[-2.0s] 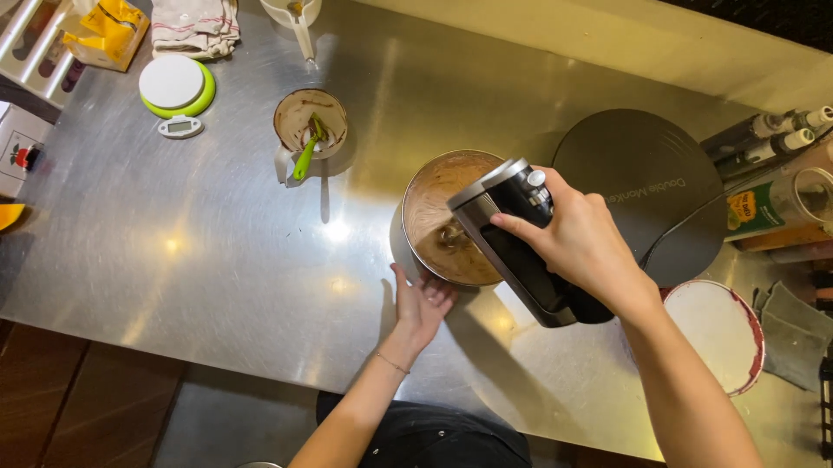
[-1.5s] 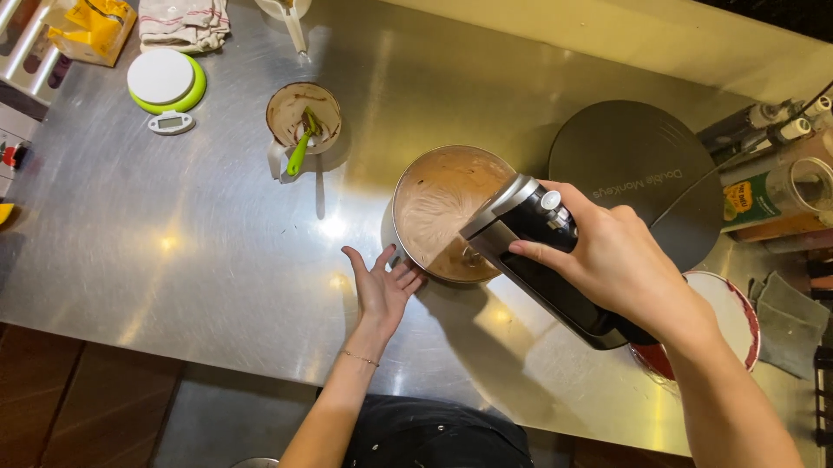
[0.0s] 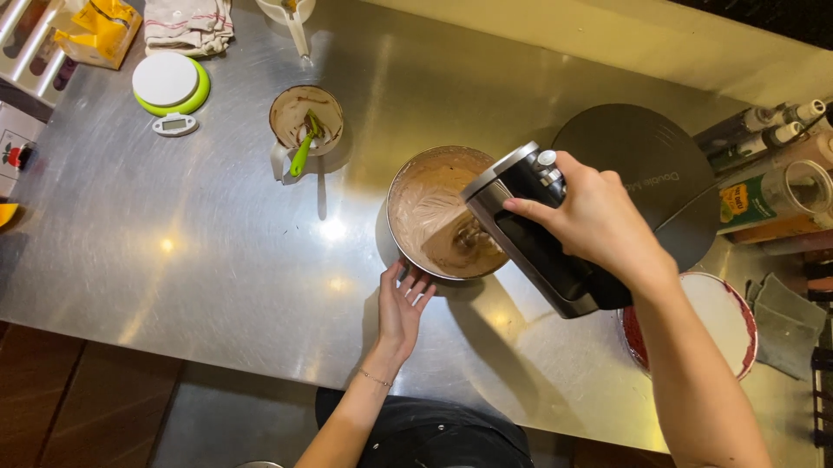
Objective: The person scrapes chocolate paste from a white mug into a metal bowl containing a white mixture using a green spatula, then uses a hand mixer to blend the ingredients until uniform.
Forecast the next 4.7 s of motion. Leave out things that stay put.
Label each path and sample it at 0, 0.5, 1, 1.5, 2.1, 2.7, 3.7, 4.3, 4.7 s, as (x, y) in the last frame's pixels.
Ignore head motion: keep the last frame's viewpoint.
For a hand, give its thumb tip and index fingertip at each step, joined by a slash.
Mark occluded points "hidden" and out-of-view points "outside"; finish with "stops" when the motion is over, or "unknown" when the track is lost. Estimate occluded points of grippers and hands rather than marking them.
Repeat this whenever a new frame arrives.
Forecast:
black and silver hand mixer: (541, 237) (521, 240) (521, 230) (513, 211) (531, 235) (519, 227) (500, 194) (508, 240) (518, 251)
left hand: (393, 257)/(401, 262) (452, 272)/(411, 267) (430, 261)/(398, 243) (387, 216)/(373, 211) (412, 246)/(401, 230) (436, 270)/(406, 254) (441, 267)/(405, 243) (442, 268)/(407, 245) (415, 239)/(400, 213)
right hand: (515, 207)/(546, 183) (501, 216)/(521, 181) (481, 201)/(517, 170) (479, 178)/(519, 157) (494, 204)/(532, 178) (488, 199)/(525, 170) (476, 159)/(514, 147) (481, 213)/(506, 173) (491, 228)/(515, 182)

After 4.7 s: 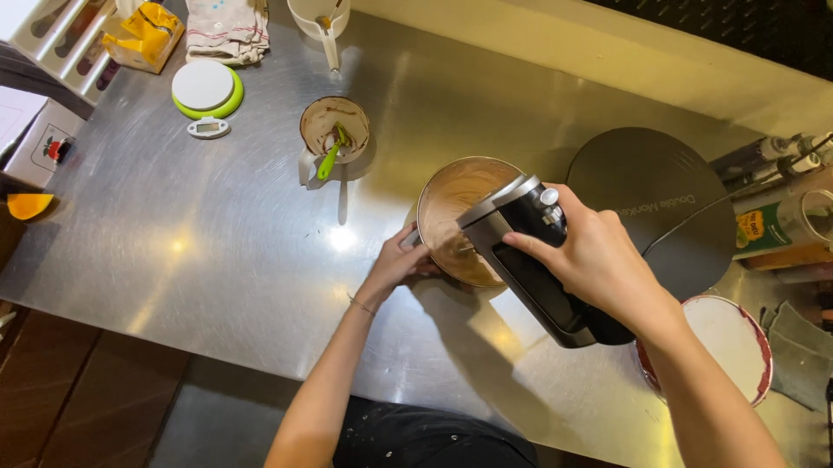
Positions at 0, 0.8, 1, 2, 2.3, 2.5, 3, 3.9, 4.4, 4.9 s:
black and silver hand mixer: (539, 264) (568, 270) (570, 276) (550, 248) (551, 272) (558, 262) (553, 280) (576, 233) (554, 239) (548, 283)
metal mixing bowl of chocolate cream: (476, 222) (479, 229) (483, 233) (484, 230) (478, 236) (484, 240) (482, 235) (490, 239) (473, 247) (470, 248)
left hand: (432, 250)/(418, 223) (430, 251)/(412, 234) (425, 229)/(408, 219) (459, 282)/(434, 265) (422, 231)/(406, 218) (425, 230)/(411, 225) (434, 258)/(413, 236) (455, 275)/(426, 249) (398, 190)/(392, 188) (428, 268)/(426, 268)
right hand: (514, 240)/(537, 197) (541, 248)/(565, 205) (542, 252)/(564, 207) (525, 222)/(555, 193) (527, 245)/(549, 209) (535, 234)/(561, 205) (528, 259)/(546, 214) (545, 201)/(575, 185) (530, 207)/(563, 197) (517, 263)/(533, 217)

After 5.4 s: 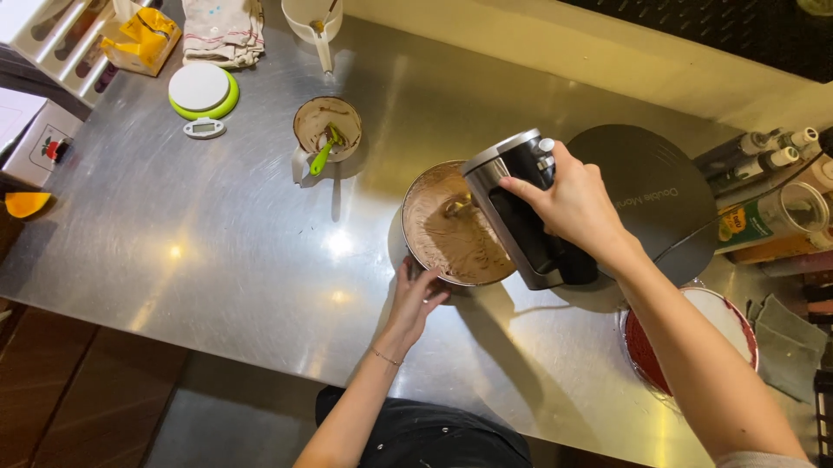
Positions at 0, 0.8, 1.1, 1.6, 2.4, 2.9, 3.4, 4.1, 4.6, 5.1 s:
black and silver hand mixer: (526, 213) (529, 222) (510, 201) (556, 255) (542, 235) (524, 216) (527, 224) (510, 234) (521, 244) (541, 256)
left hand: (437, 262)/(404, 253) (405, 227)/(392, 212) (433, 265)/(405, 258) (424, 265)/(402, 241) (424, 264)/(402, 245) (416, 253)/(398, 230) (412, 249)/(391, 241) (522, 168)/(481, 129) (527, 180)/(490, 138) (544, 193)/(498, 138)
right hand: (506, 183)/(536, 172) (498, 193)/(527, 180) (483, 167)/(517, 163) (522, 237)/(534, 192) (510, 209)/(533, 182) (486, 188)/(515, 166) (495, 191)/(527, 177) (471, 188)/(497, 160) (487, 203)/(506, 173) (507, 212)/(528, 183)

